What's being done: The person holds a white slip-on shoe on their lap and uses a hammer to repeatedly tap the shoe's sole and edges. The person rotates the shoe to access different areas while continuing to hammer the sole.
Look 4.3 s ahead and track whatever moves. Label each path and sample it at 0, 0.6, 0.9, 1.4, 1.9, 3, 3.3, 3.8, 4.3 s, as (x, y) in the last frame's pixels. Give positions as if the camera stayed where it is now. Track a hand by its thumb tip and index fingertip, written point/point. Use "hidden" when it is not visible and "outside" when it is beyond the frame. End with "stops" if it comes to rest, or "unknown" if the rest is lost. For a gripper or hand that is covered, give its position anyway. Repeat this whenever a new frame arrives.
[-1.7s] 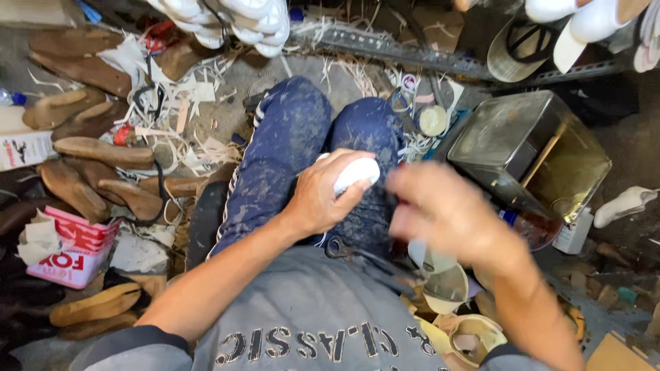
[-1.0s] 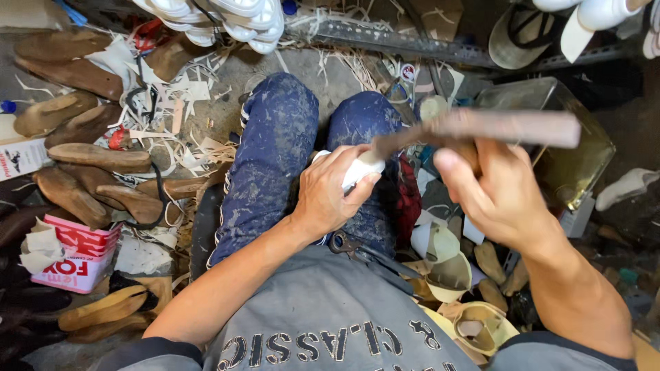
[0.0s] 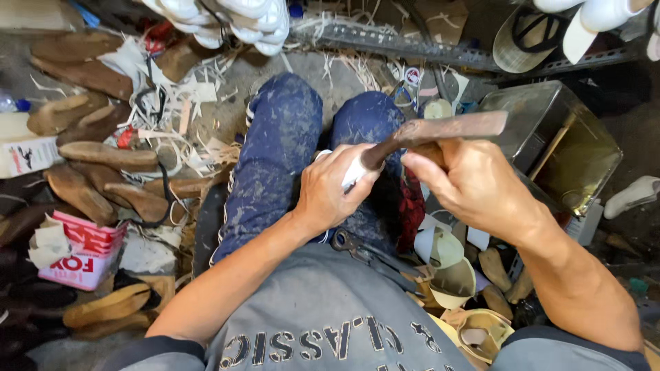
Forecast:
white slip-on shoe on a wooden last: (355, 171) (346, 142) (350, 139) (347, 136) (350, 160) (338, 170) (340, 172) (339, 172) (356, 187)
cobbler's hammer with wooden handle: (428, 132) (429, 130) (404, 163) (421, 167) (462, 172) (437, 193) (458, 184) (469, 196) (511, 114)
left hand: (372, 170)/(372, 148) (359, 128)/(353, 103) (357, 133)/(355, 106) (355, 132)/(353, 107) (370, 138)/(378, 105) (389, 181)/(379, 129) (392, 184)/(394, 154) (389, 182)/(376, 133) (378, 207)/(380, 171)
right hand: (412, 155)/(402, 138) (417, 158)/(406, 150) (390, 167)/(397, 156) (382, 170)/(388, 160) (425, 176)/(415, 167) (411, 191)/(418, 207) (446, 191)/(455, 172) (429, 188)/(424, 182) (480, 127)/(485, 99)

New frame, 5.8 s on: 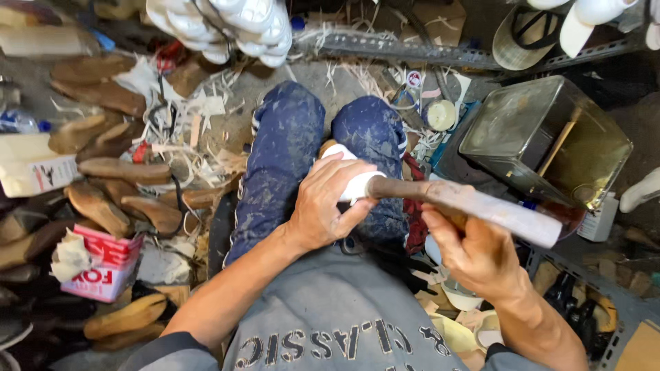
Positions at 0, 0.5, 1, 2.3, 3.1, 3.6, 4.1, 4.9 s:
white slip-on shoe on a wooden last: (349, 175) (347, 193) (336, 204) (388, 180) (383, 179) (377, 177) (371, 178) (376, 168)
cobbler's hammer with wooden handle: (459, 200) (497, 18) hidden hidden hidden hidden hidden hidden
metal pincers with dark handles: (359, 246) (359, 246) (359, 246) (424, 198) (425, 209) (414, 199) (401, 203) (410, 197)
left hand: (376, 198)/(374, 165) (363, 225)/(363, 193) (345, 237)/(351, 213) (383, 186)/(396, 158) (374, 197)/(392, 157) (377, 195)/(389, 152) (373, 196)/(385, 151) (370, 176)/(381, 150)
right hand: (444, 212)/(449, 207) (482, 50)/(488, 43) unknown

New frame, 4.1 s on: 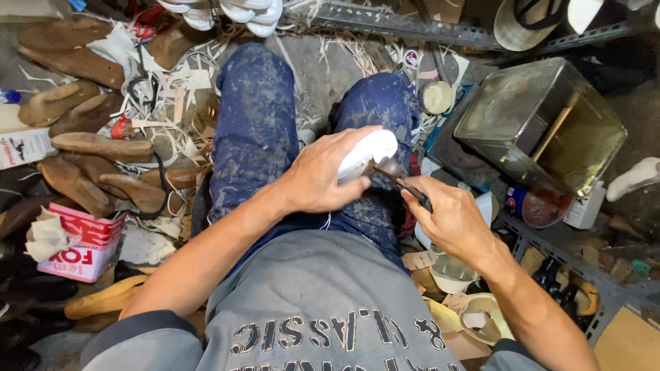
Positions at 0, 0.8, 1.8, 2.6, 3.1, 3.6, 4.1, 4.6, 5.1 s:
white slip-on shoe on a wooden last: (366, 155) (371, 144) (368, 173) (347, 165) (343, 164) (339, 167) (352, 160) (380, 132) (372, 132)
cobbler's hammer with wooden handle: hidden hidden hidden outside (486, 102) (456, 149) (470, 134) (478, 175) (461, 173)
metal pincers with dark handles: (397, 182) (405, 176) (408, 207) (418, 218) stops
left hand: (368, 174)/(382, 126) (365, 153)/(377, 125) (379, 177)/(389, 149) (406, 161)/(396, 140) (394, 161)/(388, 136) (396, 165)/(394, 139) (397, 157)/(393, 136) (395, 140)/(392, 125) (390, 136)/(389, 119)
right hand: (407, 193)/(403, 186) (423, 195)/(422, 182) (417, 226)/(418, 217) outside (464, 123)/(464, 134) (435, 159)/(419, 139) (453, 150)/(465, 176) (430, 178)/(423, 182) (415, 164)/(418, 155)

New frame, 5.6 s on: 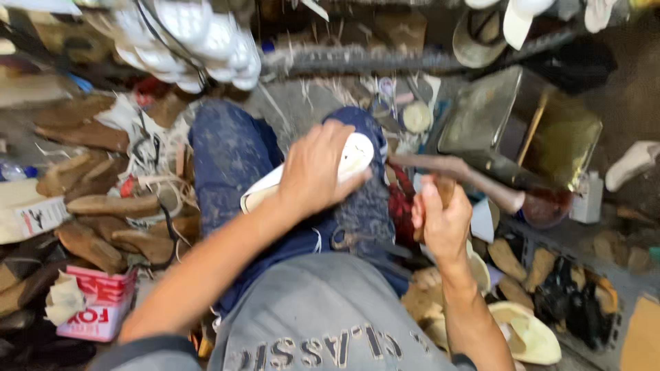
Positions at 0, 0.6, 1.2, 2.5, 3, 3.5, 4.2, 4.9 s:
white slip-on shoe on a wooden last: (315, 172) (310, 169) (312, 173) (324, 191) (320, 190) (323, 188) (328, 211) (312, 216)
cobbler's hammer with wooden handle: (451, 168) (433, 171) (446, 192) (467, 203) (436, 181) (439, 166) (446, 192) (419, 232)
left hand: (362, 170)/(350, 125) (357, 173)/(335, 126) (361, 176)/(337, 131) (383, 192)/(366, 171) (373, 190)/(360, 171) (376, 188)/(363, 171) (356, 239)/(351, 206) (332, 235)/(329, 209)
right hand: (425, 178)/(417, 187) (392, 167)/(388, 164) (416, 183)/(420, 167) (441, 213)/(436, 205) (402, 191)/(414, 202) (425, 179)/(426, 213) (419, 208)/(423, 230) (395, 243)/(393, 223)

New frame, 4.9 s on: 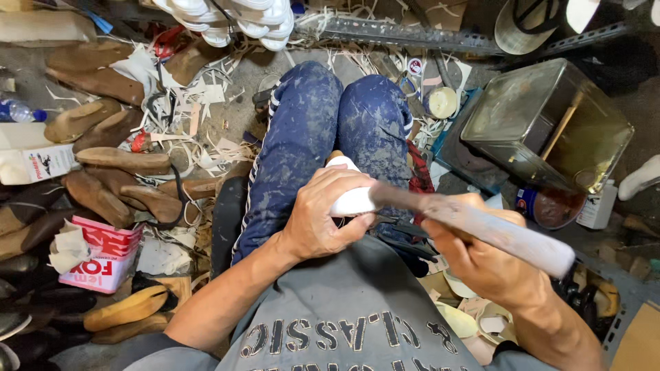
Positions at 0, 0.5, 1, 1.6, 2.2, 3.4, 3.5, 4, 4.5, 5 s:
white slip-on shoe on a wooden last: (351, 190) (344, 187) (346, 205) (355, 147) (358, 149) (358, 149) (358, 149) (355, 147) (331, 148) (321, 138)
cobbler's hammer with wooden handle: (464, 218) (453, 195) (480, 166) (474, 161) (467, 121) (404, 194) (431, 184) (431, 142) (439, 46) outside
left hand: (369, 212)/(370, 185) (364, 211)/(363, 181) (391, 245)/(379, 197) (326, 177)/(311, 156) (333, 182)/(315, 162) (333, 179)/(315, 157) (333, 179)/(314, 156) (333, 182)/(314, 160) (322, 175)/(317, 142) (281, 110)/(331, 100)
right hand: (436, 227)/(434, 207) (429, 206)/(424, 251) (460, 181)/(447, 200) (458, 174)/(450, 194) (445, 129)/(459, 146) (382, 197)/(402, 191) (401, 191)/(416, 183) (415, 145)/(408, 129) unknown

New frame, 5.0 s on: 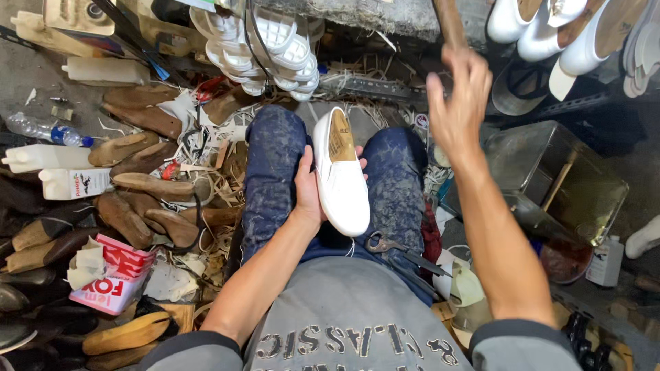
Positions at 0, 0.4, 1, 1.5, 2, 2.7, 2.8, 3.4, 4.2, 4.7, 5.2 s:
white slip-on shoe on a wooden last: (340, 173) (344, 173) (344, 176) (345, 175) (357, 185) (367, 192) (367, 193) (365, 195) (389, 201) (392, 159) (417, 188)
cobbler's hammer with wooden handle: (450, 23) (462, 53) (462, 53) (462, 53) (462, 53) (462, 53) (462, 53) (462, 53) (462, 53) (462, 53) hidden
metal pincers with dark handles: (400, 254) (400, 254) (422, 249) (371, 265) (429, 210) (424, 155) (424, 155) (414, 171) (480, 224) (428, 238) (473, 242)
left hand: (310, 147)/(351, 142) (307, 150)/(352, 150) (307, 150)/(357, 152) (312, 149)/(359, 150) (367, 201)/(330, 146) (369, 187)/(357, 159) (353, 182)/(353, 160) (366, 166)/(361, 147) (388, 222)/(380, 144) (401, 183)/(394, 117) (396, 200)/(427, 152)
right hand: (433, 77)/(445, 54) (421, 245)/(425, 244) (417, 255)/(401, 245) (362, 256)/(364, 236) (404, 221)/(408, 213) (391, 184)/(400, 170) (394, 184)/(400, 168) (381, 201)/(393, 187) (480, 225)/(438, 209) (408, 252)/(400, 253) (445, 275)/(430, 250)

